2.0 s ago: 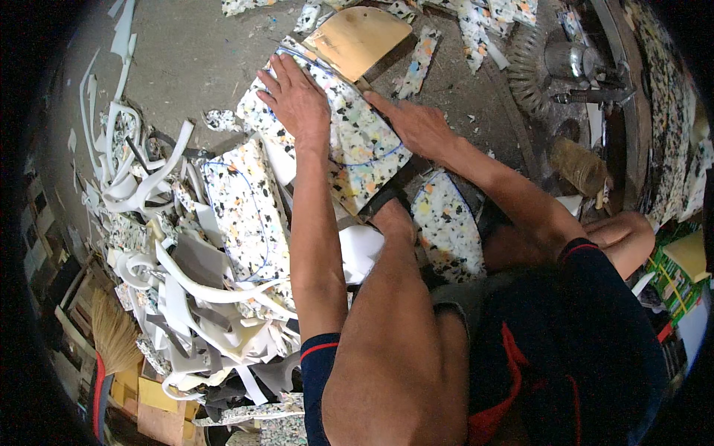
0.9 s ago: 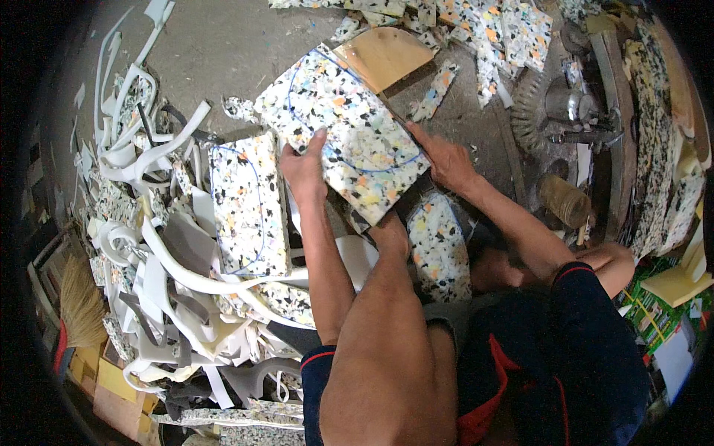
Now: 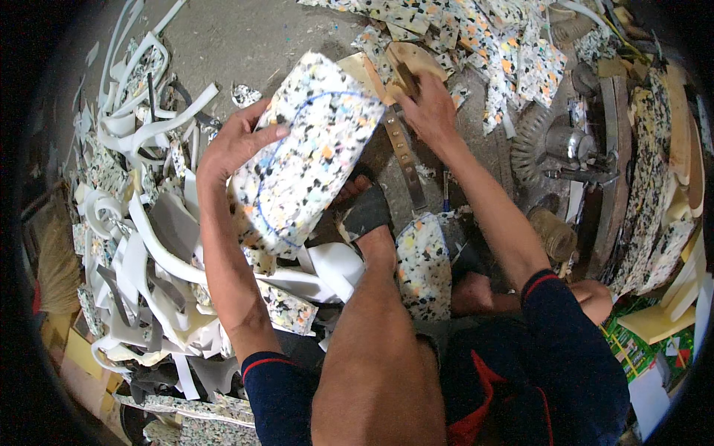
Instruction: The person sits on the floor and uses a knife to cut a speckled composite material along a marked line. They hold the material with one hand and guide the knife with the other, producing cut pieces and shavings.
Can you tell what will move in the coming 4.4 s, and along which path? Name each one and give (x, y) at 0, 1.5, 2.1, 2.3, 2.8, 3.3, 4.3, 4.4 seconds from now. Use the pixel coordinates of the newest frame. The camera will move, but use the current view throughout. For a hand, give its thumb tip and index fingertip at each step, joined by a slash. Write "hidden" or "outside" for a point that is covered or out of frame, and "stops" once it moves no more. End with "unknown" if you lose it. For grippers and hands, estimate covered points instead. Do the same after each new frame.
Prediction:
long knife with wooden handle: (404, 74) (425, 110) (381, 111) (380, 112) (375, 109) (349, 76) stops
speckled foam slab with blue outline: (309, 151) (351, 109) (354, 117) stops
left hand: (288, 130)/(287, 107) (305, 87)/(278, 87) (318, 45)/(306, 49) (317, 47)/(306, 49) (316, 47)/(307, 50) stops
right hand: (399, 96)/(416, 76) (431, 157)/(436, 133) (413, 163)/(396, 126) (412, 164)/(394, 129) (403, 152)/(390, 119) (380, 122)/(368, 90) stops

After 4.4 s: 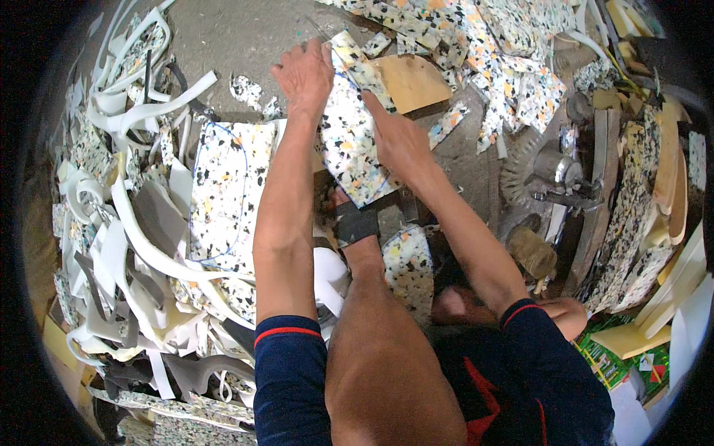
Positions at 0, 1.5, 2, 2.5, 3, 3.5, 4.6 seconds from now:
long knife with wooden handle: (355, 80) (372, 111) (379, 122) (396, 153) (375, 111) (391, 136) (417, 175)
speckled foam slab with blue outline: (353, 123) (354, 123) (354, 121) (356, 119) (330, 97) (332, 105) (335, 101)
left hand: (326, 47)/(316, 50) (328, 45)/(312, 48) (327, 44)/(314, 47) (325, 42)/(312, 44) (362, 116)/(339, 89) (360, 113)/(337, 86) (359, 110)/(335, 84)
right hand: (381, 130)/(373, 99) (396, 160)/(385, 125) (404, 172)/(394, 137) (417, 201)/(410, 165) (398, 159)/(388, 125) (413, 178)/(401, 144) (435, 213)/(426, 183)

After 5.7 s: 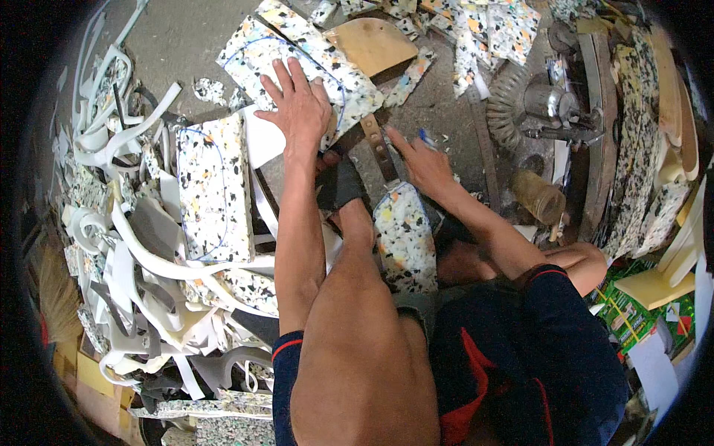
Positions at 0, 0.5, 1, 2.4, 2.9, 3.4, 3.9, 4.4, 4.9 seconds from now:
long knife with wooden handle: (377, 120) (415, 140) (454, 89) (380, 119) (347, 91) (357, 100) (366, 110) (399, 137) (382, 118)
speckled foam slab with blue outline: (292, 85) (292, 79) (303, 137) hidden (299, 130) (299, 130) (299, 131) stops
long speckled foam strip: (324, 56) (324, 56) (356, 7) (342, 16) stops
left hand: (318, 81)/(290, 62) (291, 79)/(236, 85) (288, 120)/(287, 91) unknown
right hand: (412, 160)/(390, 129) (433, 175)/(424, 145) (458, 139)/(457, 102) (414, 163)/(394, 130) (388, 135)/(364, 97) (390, 142)/(370, 109) (399, 151)/(380, 118) (433, 171)/(414, 143) (418, 153)/(397, 124)

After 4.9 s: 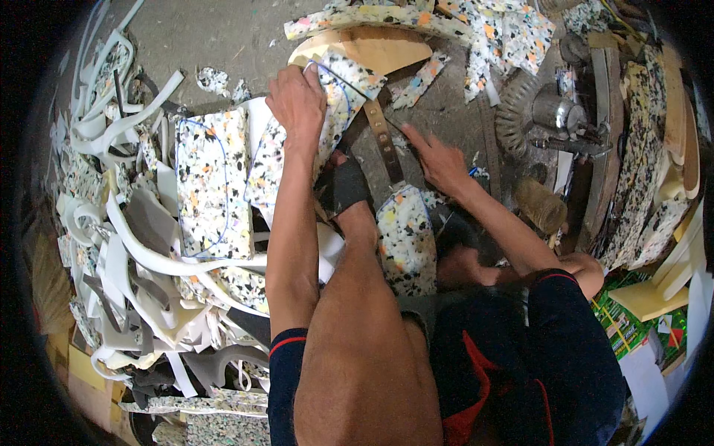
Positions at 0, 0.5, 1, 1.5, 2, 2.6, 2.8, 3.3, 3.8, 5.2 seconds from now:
long knife with wooden handle: (389, 118) (456, 96) (421, 110) (426, 112) (406, 93) (398, 96) (384, 88) (363, 79) (363, 79) (428, 104)
speckled foam slab with blue outline: (303, 132) (292, 117) (293, 126) (294, 125) (295, 124) (295, 125) (295, 127) (290, 126) (290, 126) (297, 125)
left hand: (313, 68)/(300, 74) (338, 59)/(329, 56) (335, 66)/(321, 65) (337, 66)/(324, 66) (335, 68)/(323, 68) (334, 71)/(323, 70) (332, 71)/(321, 70) (331, 72)/(320, 72) (333, 72)/(322, 70) (315, 93)/(290, 92)
right hand: (424, 156)/(405, 125) (469, 141)/(464, 106) (455, 148)/(438, 117) (466, 148)/(444, 117) (448, 128)/(425, 99) (448, 130)/(418, 100) (438, 123)/(405, 96) (417, 114)/(386, 87) (416, 116)/(388, 86) (452, 143)/(445, 111)

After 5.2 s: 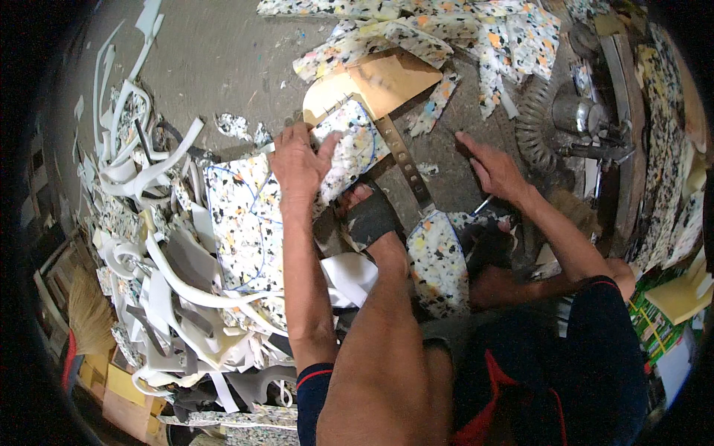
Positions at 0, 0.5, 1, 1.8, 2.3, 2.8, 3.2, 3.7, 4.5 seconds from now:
long knife with wooden handle: (444, 126) (416, 128) (404, 145) (368, 112) (375, 123) (378, 123) (409, 160) (425, 153) (386, 149)
speckled foam slab with blue outline: (318, 165) (336, 159) (333, 157) (333, 156) (332, 156) (332, 159) (332, 158) (333, 159) (330, 165)
left hand: (331, 132)/(307, 132) (307, 128)/(291, 132) (344, 113)/(340, 93) (346, 113)/(339, 92) (346, 112)/(338, 91) (346, 112)/(338, 92) (346, 113)/(338, 92) (326, 128)/(285, 123) (305, 126)/(275, 133)
right hand: (473, 163)/(461, 132) (443, 176)/(429, 138) (433, 194)/(417, 159) (407, 166)/(385, 127) (409, 173)/(390, 135) (413, 175)/(394, 138) (433, 202)/(417, 167) (445, 192)/(435, 158) (413, 202)/(398, 163)

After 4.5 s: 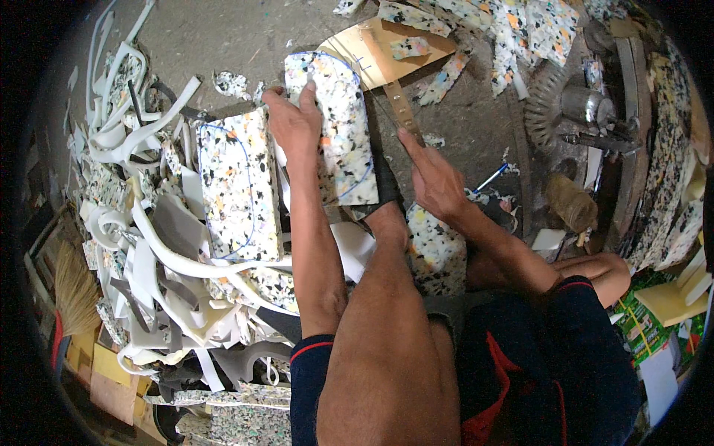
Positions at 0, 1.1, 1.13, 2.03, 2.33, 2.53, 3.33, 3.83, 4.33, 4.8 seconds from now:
long knife with wooden handle: (393, 116) (395, 117) (392, 111) (401, 125) (365, 84) (413, 133) (431, 114) (425, 117) (387, 82) (376, 73)
left hand: (310, 86)/(277, 93) (344, 82)/(337, 68) (345, 82)/(338, 68) (346, 80)/(339, 67) (345, 78)/(340, 64) (348, 80)/(334, 66) (339, 72)/(328, 56) (353, 78)/(356, 58) stops
right hand: (417, 172)/(406, 131) (432, 162)/(411, 128) (425, 155)/(404, 120) (433, 166)/(414, 129) (410, 135)/(389, 98) (441, 173)/(425, 139) (458, 159)/(446, 122) (457, 164)/(440, 128) (432, 132)/(410, 95) (422, 130)/(403, 91)

